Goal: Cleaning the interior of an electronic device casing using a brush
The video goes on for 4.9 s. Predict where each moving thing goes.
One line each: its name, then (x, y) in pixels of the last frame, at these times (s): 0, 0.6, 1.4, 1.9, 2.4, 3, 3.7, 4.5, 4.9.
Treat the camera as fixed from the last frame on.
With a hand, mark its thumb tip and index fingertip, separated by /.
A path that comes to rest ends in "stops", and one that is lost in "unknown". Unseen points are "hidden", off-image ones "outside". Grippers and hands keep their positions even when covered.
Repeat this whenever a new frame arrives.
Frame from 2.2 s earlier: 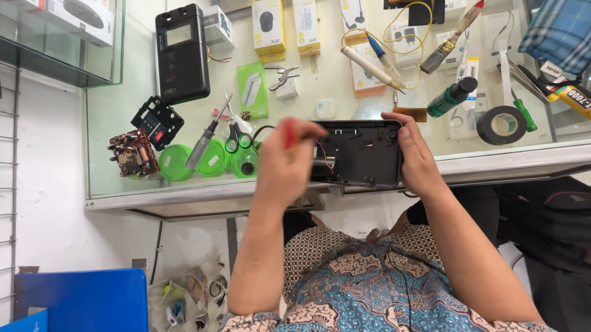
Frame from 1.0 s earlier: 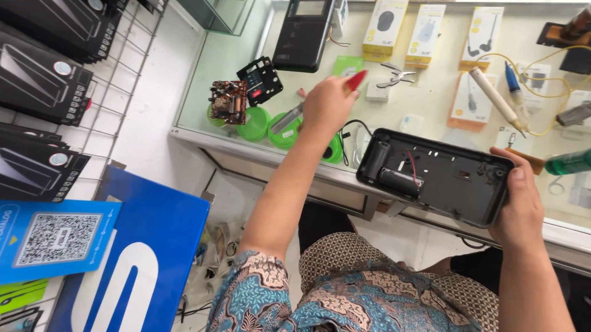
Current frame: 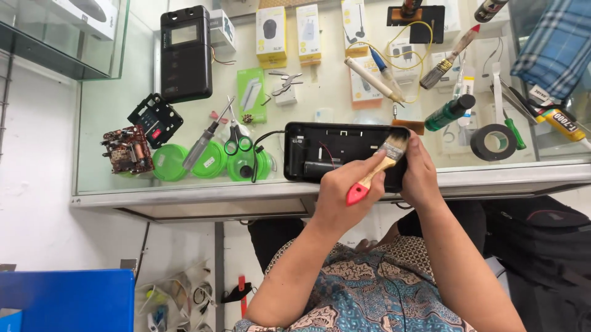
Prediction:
black plastic casing shell with battery compartment: (344, 155) (341, 150) (341, 153) (338, 152) (343, 157) (334, 160) (337, 154) (351, 136) (358, 147)
wooden paintbrush with bright red handle tip: (379, 167) (363, 163) (345, 175) (353, 168) (339, 166) (340, 193) (304, 207) (299, 152) (297, 154)
left hand: (383, 174)/(387, 155) (378, 158)/(377, 148) (351, 171)/(362, 175) (364, 165)/(368, 161) (356, 162)/(334, 174) (357, 194)/(347, 195) (315, 200)/(320, 200) (320, 168)/(307, 154) (299, 164)/(295, 143)
right hand: (415, 143)/(395, 133) (411, 137)/(387, 129) (411, 138)/(388, 131) (410, 139)/(387, 134) (405, 143)/(386, 134) (402, 147)/(384, 136) (400, 143)/(390, 127) (385, 150)/(383, 129) (370, 149)/(375, 135)

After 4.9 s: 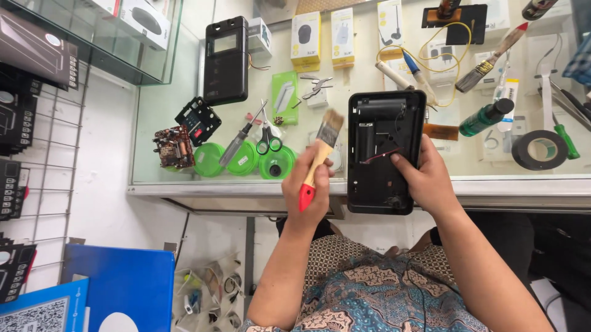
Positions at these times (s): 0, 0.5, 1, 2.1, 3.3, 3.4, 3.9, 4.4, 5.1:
wooden paintbrush with bright red handle tip: (319, 157) (341, 151) (342, 152) (336, 186) (347, 139) (340, 143) (345, 171) (352, 191) (363, 210)
left hand: (321, 167)/(319, 146) (349, 148)/(350, 134) (348, 146)/(351, 140) (349, 178)/(345, 185) (353, 138)/(354, 133) (351, 134)/(351, 136) (355, 165)/(343, 177) (357, 189)/(353, 199) (374, 209)/(366, 214)
right hand: (396, 154)/(402, 141) (398, 154)/(405, 145) (398, 155)/(405, 147) (404, 151)/(412, 144) (403, 152)/(410, 144) (402, 152)/(410, 144) (404, 153)/(412, 144) stops

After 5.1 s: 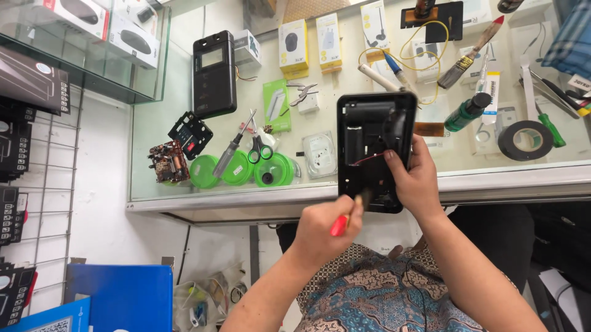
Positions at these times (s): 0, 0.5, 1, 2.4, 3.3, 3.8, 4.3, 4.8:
black plastic casing shell with battery compartment: (374, 150) (374, 148) (371, 145) (369, 150) (364, 151) (362, 149) (362, 150) (364, 154)
wooden paintbrush with bright red handle tip: (351, 212) (366, 178) (372, 169) (369, 193) (362, 151) (361, 171) (370, 186) (319, 187)
left hand: (361, 211)/(354, 216) (379, 178)/(377, 179) (381, 161)/(383, 166) (374, 193)/(372, 195) (375, 157)/(373, 151) (365, 188)/(378, 172) (381, 193)/(387, 183) (331, 179)/(351, 173)
right hand: (395, 151)/(399, 141) (422, 140)/(395, 149) (414, 143)/(393, 153) (413, 145)/(394, 151) (403, 144)/(385, 151) (403, 144)/(387, 153) (403, 146)/(388, 153) (409, 145)/(388, 153)

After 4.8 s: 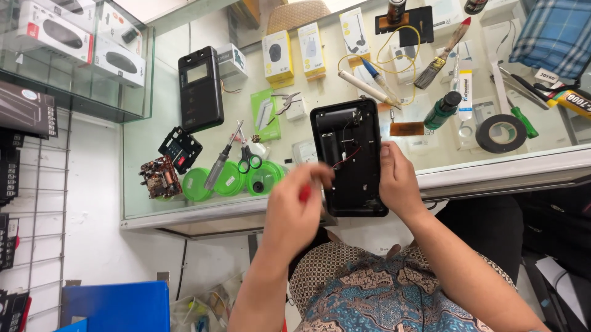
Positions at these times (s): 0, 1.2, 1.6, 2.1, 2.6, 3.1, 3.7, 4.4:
wooden paintbrush with bright red handle tip: (304, 194) (297, 126) (281, 144) (280, 150) (286, 165) (290, 168) (263, 172) (247, 217)
left hand: (315, 185)/(333, 178) (328, 117)/(327, 116) (319, 126)/(319, 122) (320, 135)/(322, 134) (325, 154)/(319, 153) (332, 146)/(330, 147) (290, 171)/(290, 171) (269, 201)/(258, 213)

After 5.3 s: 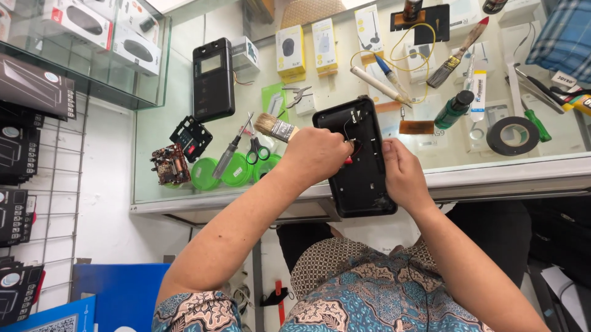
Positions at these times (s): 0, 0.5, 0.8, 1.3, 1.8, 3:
black plastic casing shell with battery compartment: (358, 159) (369, 142) (366, 145) (363, 145) stops
wooden paintbrush with bright red handle tip: (297, 137) (278, 197) (320, 194) (331, 171) (339, 168) (336, 164)
left hand: (339, 150)/(338, 154) (300, 186)/(311, 181) (372, 193)/(372, 190) (380, 186)/(374, 191) (381, 187)/(378, 191) (379, 183)/(373, 189)
right hand: (388, 141)/(376, 147) (411, 132)/(387, 141) (405, 136)/(391, 144) (398, 135)/(387, 146) (395, 137)/(384, 149) (390, 135)/(387, 152)

